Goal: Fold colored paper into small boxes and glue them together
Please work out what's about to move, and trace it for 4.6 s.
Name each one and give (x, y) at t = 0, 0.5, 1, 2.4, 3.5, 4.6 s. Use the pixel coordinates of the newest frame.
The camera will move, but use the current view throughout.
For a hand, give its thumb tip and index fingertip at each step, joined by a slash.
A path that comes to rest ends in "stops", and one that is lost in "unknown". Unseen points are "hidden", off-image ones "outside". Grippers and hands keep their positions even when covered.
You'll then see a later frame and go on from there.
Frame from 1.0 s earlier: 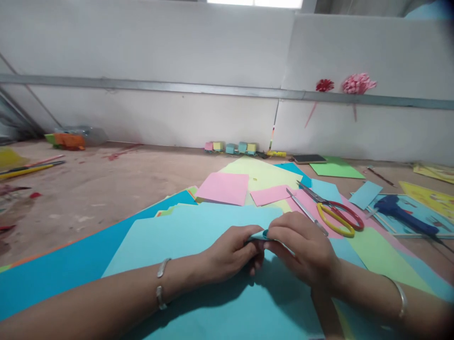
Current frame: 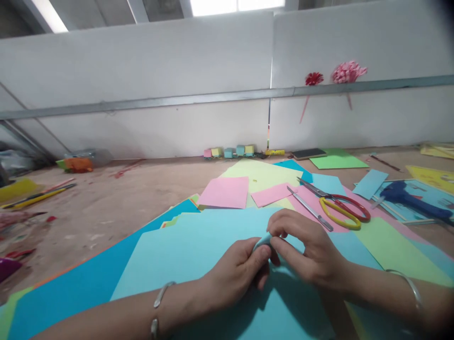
folded light blue paper: (263, 242) (267, 250) (269, 251) (262, 236) (268, 248) (266, 247)
left hand: (277, 241)/(268, 270) (282, 249)/(280, 277) (285, 253)/(278, 272) (257, 235)/(264, 239) (277, 251)/(282, 265) (251, 246)/(260, 250)
right hand: (276, 236)/(280, 250) (271, 243)/(272, 237) (271, 239)/(279, 249) (281, 238)/(268, 240) (280, 232)/(279, 232) (275, 233)/(276, 238)

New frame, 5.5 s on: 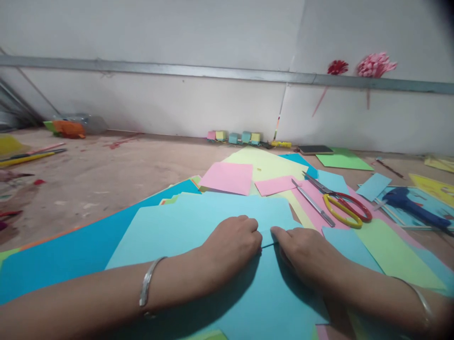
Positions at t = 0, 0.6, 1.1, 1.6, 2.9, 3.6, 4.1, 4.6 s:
folded light blue paper: (267, 238) (261, 240) (265, 240) (264, 238) (267, 240) (255, 243) (260, 230) (259, 227)
left hand: (254, 244)/(248, 250) (267, 301)/(240, 258) (267, 305)/(258, 245) (268, 311)/(255, 254) (266, 301)/(251, 256) (249, 228)/(260, 220) (260, 230)/(268, 221) (256, 225)/(263, 208)
right hand: (286, 240)/(279, 243) (294, 246)/(274, 232) (294, 247)/(273, 232) (283, 272)/(261, 248) (304, 241)/(284, 226) (275, 220)/(270, 226) (285, 224)/(274, 220) (288, 234)/(270, 226)

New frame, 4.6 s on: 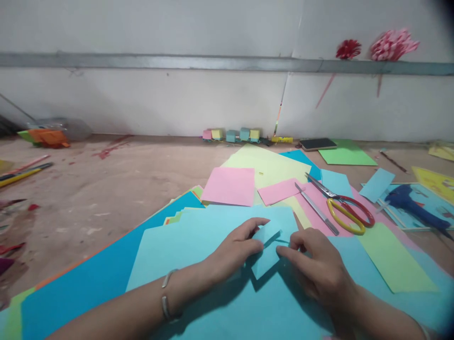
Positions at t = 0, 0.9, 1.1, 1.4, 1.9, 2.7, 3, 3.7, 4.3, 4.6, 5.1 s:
folded light blue paper: (267, 249) (278, 262) (280, 264) (281, 274) (282, 250) (273, 259) (273, 253) (273, 258) (275, 258) (276, 259) (266, 261)
left hand: (264, 249)/(270, 225) (281, 259)/(276, 254) (281, 262)/(273, 258) (281, 263)/(273, 264) (263, 255)/(266, 220) (254, 241)/(262, 231) (248, 240)/(255, 244) (252, 251)/(260, 248) (256, 257)/(265, 250) (255, 257)/(265, 250) (215, 255)/(219, 266)
right hand: (297, 256)/(279, 250) (298, 244)/(289, 244) (298, 235)/(296, 235) (290, 247)/(288, 235) (299, 227)/(295, 210) (284, 241)/(284, 233) (291, 237)/(288, 246) (287, 248)/(283, 251) (310, 267)/(308, 277) (300, 258)/(290, 253) (300, 256)/(287, 252)

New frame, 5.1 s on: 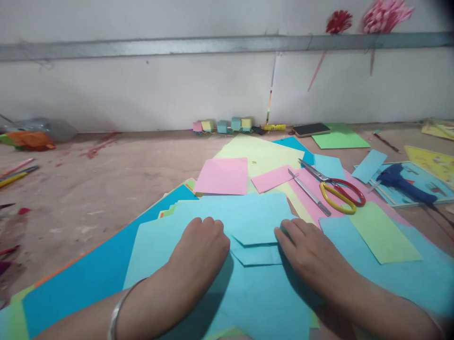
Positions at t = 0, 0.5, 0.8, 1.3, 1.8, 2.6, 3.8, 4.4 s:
folded light blue paper: (259, 245) (269, 222) (257, 229) (254, 249) (265, 254) (266, 258) (256, 244) (264, 228)
left hand: (209, 243)/(213, 253) (267, 236)/(255, 245) (249, 229)/(258, 218) (242, 237)/(240, 238) (250, 244)/(247, 251) (248, 252)/(245, 260) (240, 237)/(218, 250) (264, 223)/(269, 225)
right hand: (292, 237)/(280, 235) (291, 234)/(283, 233) (279, 249)/(266, 244) (278, 263)/(268, 266) (278, 235)/(271, 242) (282, 252)/(280, 252) (275, 244)/(273, 244) (287, 242)/(276, 222)

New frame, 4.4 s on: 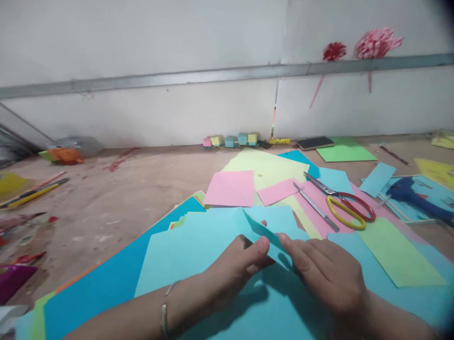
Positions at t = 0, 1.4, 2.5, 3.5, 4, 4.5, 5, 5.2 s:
folded light blue paper: (271, 242) (256, 245) (265, 239) (266, 251) (271, 259) stops
left hand: (270, 237)/(276, 239) (254, 225)/(258, 224) (259, 230)/(251, 218) (258, 228)/(253, 223) (260, 224)/(258, 230) (260, 222)/(255, 230) (261, 222)/(256, 232) (263, 224)/(261, 233)
right hand: (294, 258)/(282, 236) (264, 227)/(259, 230) (269, 216)/(270, 218) (264, 227)/(263, 230) (267, 225)/(266, 227) (282, 230)/(272, 231) (273, 228)/(272, 232) (276, 228)/(274, 231)

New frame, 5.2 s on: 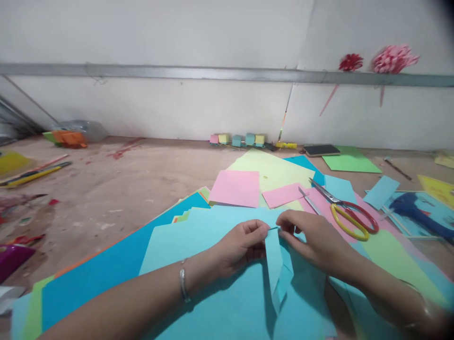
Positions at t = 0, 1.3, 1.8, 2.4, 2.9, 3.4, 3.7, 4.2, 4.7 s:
folded light blue paper: (279, 264) (281, 266) (273, 233) (265, 216) (267, 222) (259, 222) (257, 220) (264, 223) (255, 219)
right hand: (283, 231)/(281, 234) (281, 246)/(293, 249) (266, 227)/(271, 242) (265, 232)/(275, 244) (277, 229)/(275, 227) (277, 229)/(277, 236) (274, 230)/(272, 228) (276, 231)/(273, 232) (270, 232)/(264, 234)

